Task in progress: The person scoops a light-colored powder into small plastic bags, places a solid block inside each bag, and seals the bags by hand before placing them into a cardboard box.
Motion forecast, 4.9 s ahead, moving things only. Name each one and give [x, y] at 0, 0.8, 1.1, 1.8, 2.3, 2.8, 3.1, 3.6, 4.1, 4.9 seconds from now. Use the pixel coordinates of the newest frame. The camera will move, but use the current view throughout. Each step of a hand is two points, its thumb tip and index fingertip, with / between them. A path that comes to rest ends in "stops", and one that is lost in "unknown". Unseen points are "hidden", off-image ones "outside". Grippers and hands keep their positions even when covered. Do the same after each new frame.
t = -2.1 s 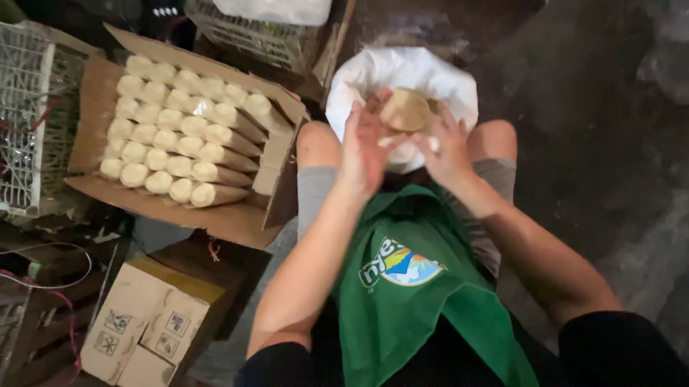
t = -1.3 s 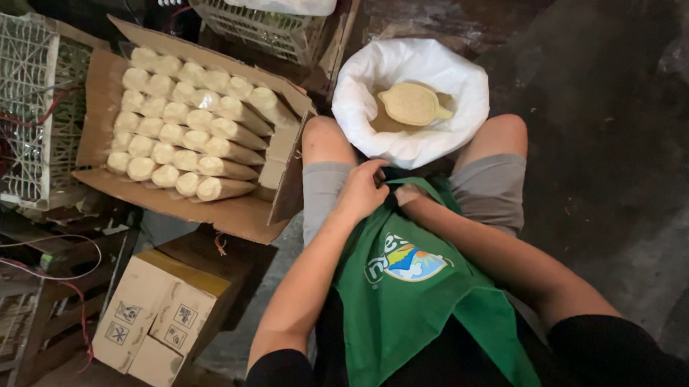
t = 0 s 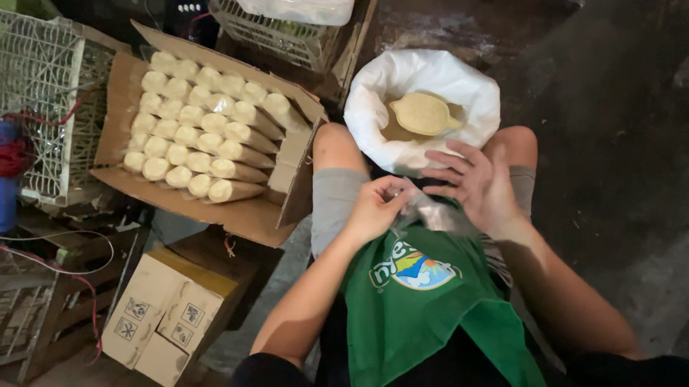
small clear plastic bag: [433, 212] [424, 192] [422, 197] [419, 189] [411, 191] [412, 155] [423, 170] [432, 152] [431, 144] [438, 126]
left hand: [411, 195]/[412, 192] [380, 186]/[389, 184] [377, 184]/[382, 181] [359, 178]/[361, 191] [395, 177]/[394, 189] [416, 186]/[403, 196] [406, 184]/[405, 180] [412, 183]/[423, 173] [412, 172]/[416, 151] [426, 165]/[433, 135]
right hand: [498, 148]/[448, 147] [468, 160]/[460, 161] [461, 164]/[453, 166] [471, 156]/[464, 155] [401, 209]/[402, 181] [429, 179]/[424, 175] [439, 180]/[442, 170] [448, 165]/[447, 162] [446, 159]/[457, 151] [464, 160]/[476, 154]

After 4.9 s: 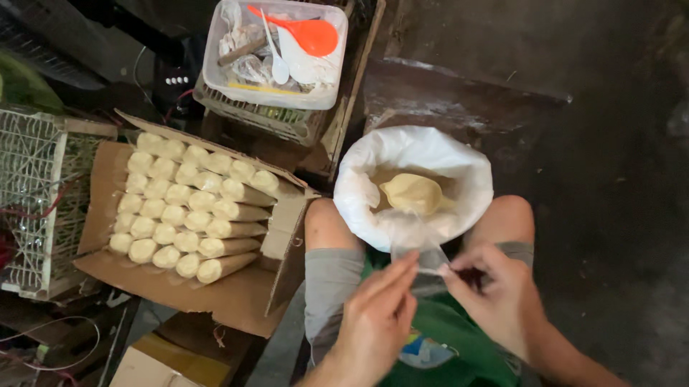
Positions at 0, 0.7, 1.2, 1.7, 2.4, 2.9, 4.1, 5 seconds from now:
yellow plastic scoop: [415, 193] [409, 189] [444, 165] [465, 187] [457, 195] [461, 199] [461, 198] [455, 198]
small clear plastic bag: [417, 245] [400, 227] [403, 205] [409, 191] [412, 192] stops
left hand: [408, 294]/[412, 267] [383, 247]/[387, 222] [385, 218]/[389, 193] [394, 195]/[400, 177] [401, 197]/[408, 181] [403, 197]/[406, 187] [409, 198]/[412, 186] [411, 198]/[417, 179]
right hand: [446, 275]/[457, 269] [433, 196]/[432, 197] [478, 176]/[475, 186] [520, 179]/[514, 190] [498, 180]/[503, 191] [505, 182]/[509, 194] [498, 180]/[506, 192] [486, 180]/[498, 188]

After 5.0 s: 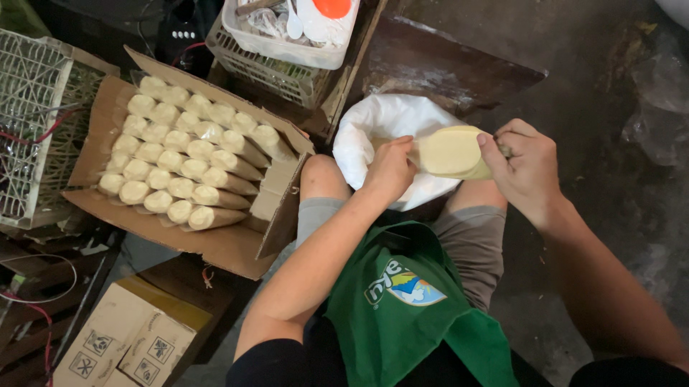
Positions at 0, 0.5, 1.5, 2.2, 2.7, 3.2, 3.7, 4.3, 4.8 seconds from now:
yellow plastic scoop: [453, 153] [452, 152] [449, 150] [444, 149] [438, 147] [434, 146] [431, 149] [428, 151] [425, 152]
right hand: [482, 138]/[490, 150] [476, 138]/[487, 150] [464, 141]/[482, 149] [455, 140]/[477, 147] [446, 141]/[468, 145] [437, 140]/[459, 142] [432, 143]/[455, 143] [424, 145]/[451, 150] [417, 147]/[441, 148]

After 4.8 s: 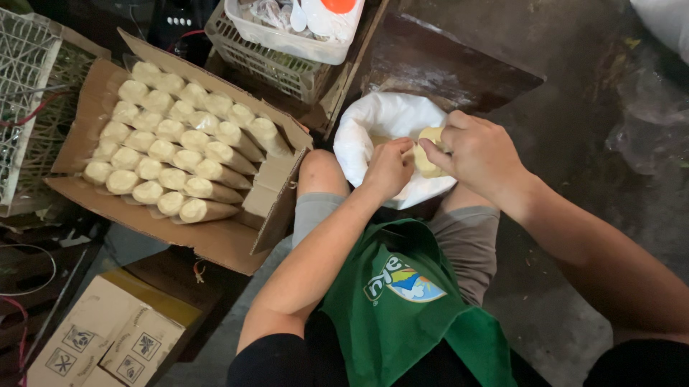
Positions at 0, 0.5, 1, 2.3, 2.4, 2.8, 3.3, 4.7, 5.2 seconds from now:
yellow plastic scoop: [430, 153] [420, 151] [407, 147] [435, 144] [438, 150] [439, 152] hidden [456, 171] [456, 171]
left hand: [408, 162]/[413, 151] [406, 160]/[413, 146] [405, 160]/[412, 147] [408, 156]/[407, 150] [409, 158]/[405, 151] [394, 151]/[398, 148] [394, 154]/[390, 138] [383, 149]/[384, 144] [390, 153]/[382, 128]
right hand: [422, 147]/[445, 149] [414, 148]/[439, 149] [401, 147]/[426, 147] [416, 180]/[431, 177] [436, 165]/[453, 166] [451, 149]/[459, 152] [413, 160]/[405, 149] [407, 180]/[424, 138] [419, 148]/[419, 146]

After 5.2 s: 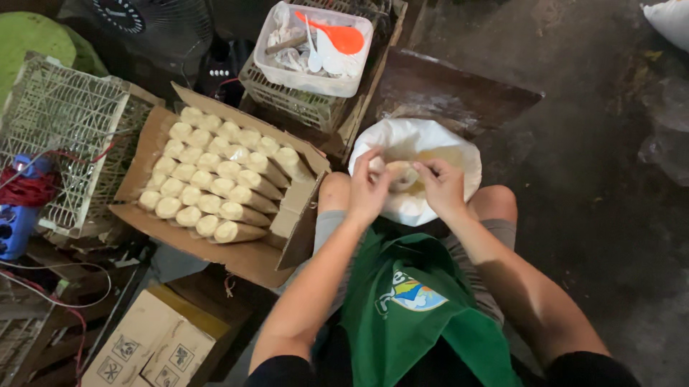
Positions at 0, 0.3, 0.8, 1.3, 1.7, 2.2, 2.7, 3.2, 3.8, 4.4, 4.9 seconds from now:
small clear plastic bag: [401, 175] [413, 175] [419, 173] [422, 173] [415, 171] [413, 176] [421, 178] [422, 176] [422, 163] [415, 174] [411, 173]
left hand: [387, 172]/[378, 150] [408, 168]/[415, 159] [410, 160]/[420, 157] [409, 162]/[415, 156] [397, 157]/[406, 155] [399, 159]/[412, 158] [413, 168]/[419, 164] [414, 162]/[416, 157] [384, 171]/[403, 164] [393, 174]/[386, 162] [386, 181]/[374, 167]
right hand: [416, 167]/[417, 166] [427, 163]/[426, 160] [429, 172]/[429, 159] [431, 162]/[435, 160] [440, 158]/[434, 158] [422, 168]/[421, 164] [428, 164]/[430, 164] [434, 167]/[433, 159] [453, 145]/[453, 142] [427, 164]/[426, 157] [421, 160]/[422, 155]

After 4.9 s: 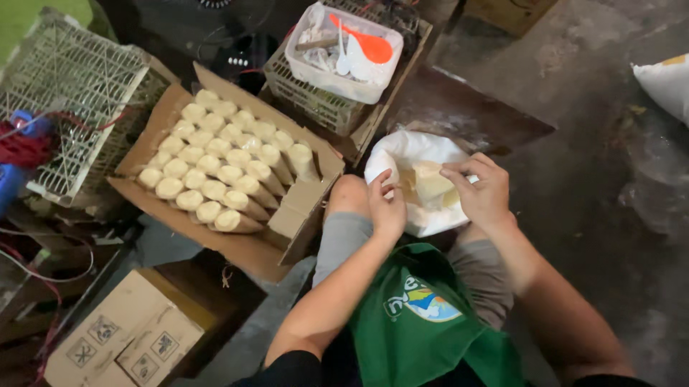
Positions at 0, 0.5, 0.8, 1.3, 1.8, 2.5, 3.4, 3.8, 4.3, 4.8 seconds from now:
small clear plastic bag: [432, 183] [329, 151] [278, 167] [279, 183] [295, 182] [277, 163] stops
white sack of powder: [422, 182] [422, 182] [422, 182] [422, 182] [422, 182] [422, 182] [434, 191] [439, 191] [442, 181] [444, 183]
left hand: [399, 189]/[390, 173] [323, 172]/[346, 171] [256, 181]/[276, 172] [271, 184]/[280, 175] [274, 185]/[282, 175] [272, 173]/[264, 166] [394, 183]/[382, 163] [391, 198]/[377, 178] [406, 174]/[398, 146] [413, 173]/[411, 139]
right hand: [447, 172]/[448, 167] [342, 133]/[346, 130] [274, 155]/[276, 151] [275, 173]/[276, 171] [280, 172]/[285, 162] [420, 185]/[431, 173] [437, 221]/[444, 221] [441, 204]/[446, 201] [432, 205]/[438, 203] [429, 197]/[436, 192]

